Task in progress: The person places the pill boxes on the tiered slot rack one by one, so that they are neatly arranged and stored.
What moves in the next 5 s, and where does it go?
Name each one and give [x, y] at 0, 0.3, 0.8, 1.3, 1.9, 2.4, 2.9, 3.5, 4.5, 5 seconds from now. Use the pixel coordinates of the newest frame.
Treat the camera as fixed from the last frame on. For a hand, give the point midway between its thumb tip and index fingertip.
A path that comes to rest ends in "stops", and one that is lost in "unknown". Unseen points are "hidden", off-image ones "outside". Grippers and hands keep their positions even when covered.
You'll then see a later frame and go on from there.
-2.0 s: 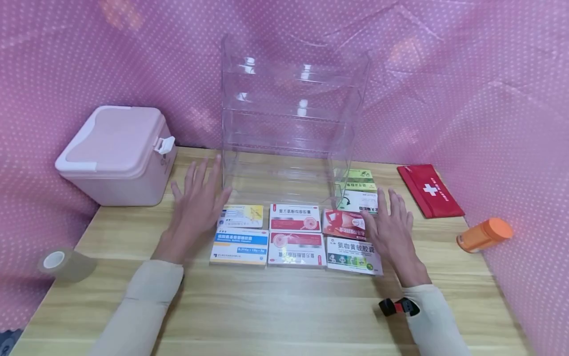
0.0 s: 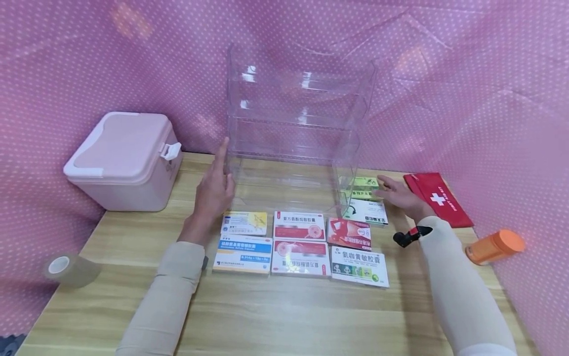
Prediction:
yellow-green pill box: [364, 187] [364, 188] [366, 188] [368, 188] [370, 187] [373, 185] [374, 183] [376, 181] [378, 178] [383, 174]
right hand: [371, 184] [369, 184] [375, 184] [376, 184] [380, 184] [383, 184] [387, 183] [389, 180] [393, 175] [399, 172]

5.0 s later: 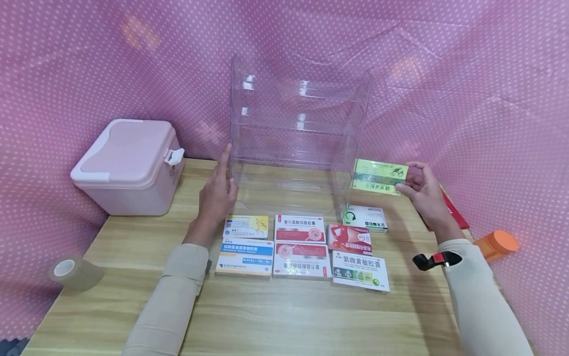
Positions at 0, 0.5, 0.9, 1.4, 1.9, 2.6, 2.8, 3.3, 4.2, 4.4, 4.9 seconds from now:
yellow-green pill box: [380, 177] [385, 173] [388, 172] [392, 168] [395, 165] [387, 159] [382, 158] [371, 152] [353, 123] [348, 111] [339, 85]
right hand: [395, 175] [401, 172] [404, 171] [408, 169] [412, 166] [405, 160] [400, 158] [389, 152] [372, 124] [368, 111] [359, 86]

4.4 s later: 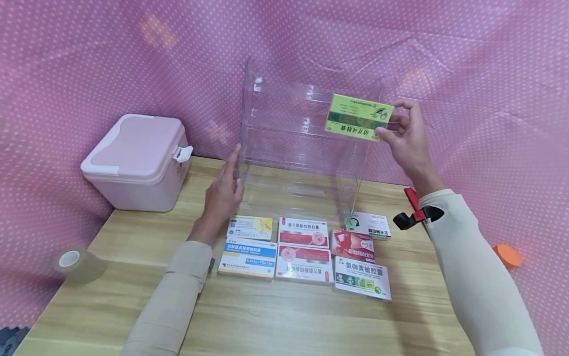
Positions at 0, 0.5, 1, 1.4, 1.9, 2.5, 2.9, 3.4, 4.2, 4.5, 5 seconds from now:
yellow-green pill box: [359, 118] [352, 92] [349, 72] [339, 68] [326, 72] [303, 77] [286, 75] [278, 74] stops
right hand: [379, 119] [371, 94] [369, 74] [357, 67] [342, 71] [321, 79] [306, 75] [303, 73] [403, 146] [386, 195] [372, 223]

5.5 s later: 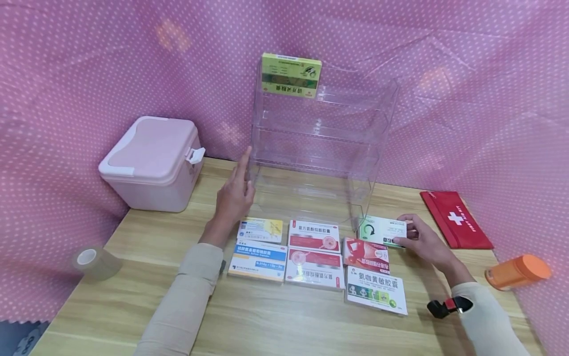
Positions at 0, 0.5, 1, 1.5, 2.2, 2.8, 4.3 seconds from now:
white and green pill box with circular arrow: [383, 230] [389, 225] [390, 222] [392, 219] [396, 214] [401, 212] [418, 185]
right hand: [390, 229] [399, 223] [401, 221] [404, 218] [410, 214] [415, 212] [431, 189]

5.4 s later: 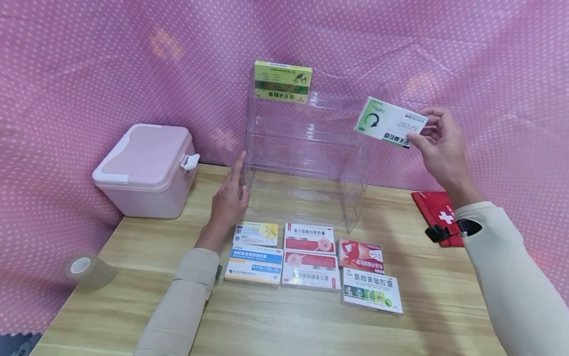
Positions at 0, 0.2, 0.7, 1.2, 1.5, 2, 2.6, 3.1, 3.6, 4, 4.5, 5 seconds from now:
white and green pill box with circular arrow: [391, 123] [386, 109] [372, 81] [353, 74] [341, 81] [337, 89] stops
right hand: [408, 125] [403, 112] [391, 81] [373, 70] [361, 76] [362, 88] [387, 169] [378, 243] [372, 255] [373, 256] [378, 253] [385, 250]

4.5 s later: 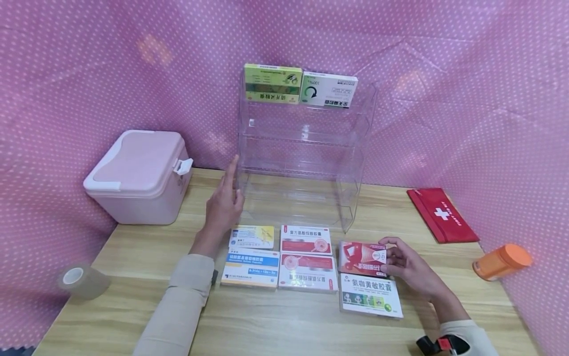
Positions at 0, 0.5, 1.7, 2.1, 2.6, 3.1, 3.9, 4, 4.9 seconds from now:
small red pill box: [363, 258] [367, 255] [378, 236] [381, 227] [383, 215] [381, 199] [369, 148] [364, 139] [340, 105]
right hand: [375, 253] [381, 250] [393, 233] [394, 225] [396, 213] [395, 196] [384, 149] [379, 140] [355, 105]

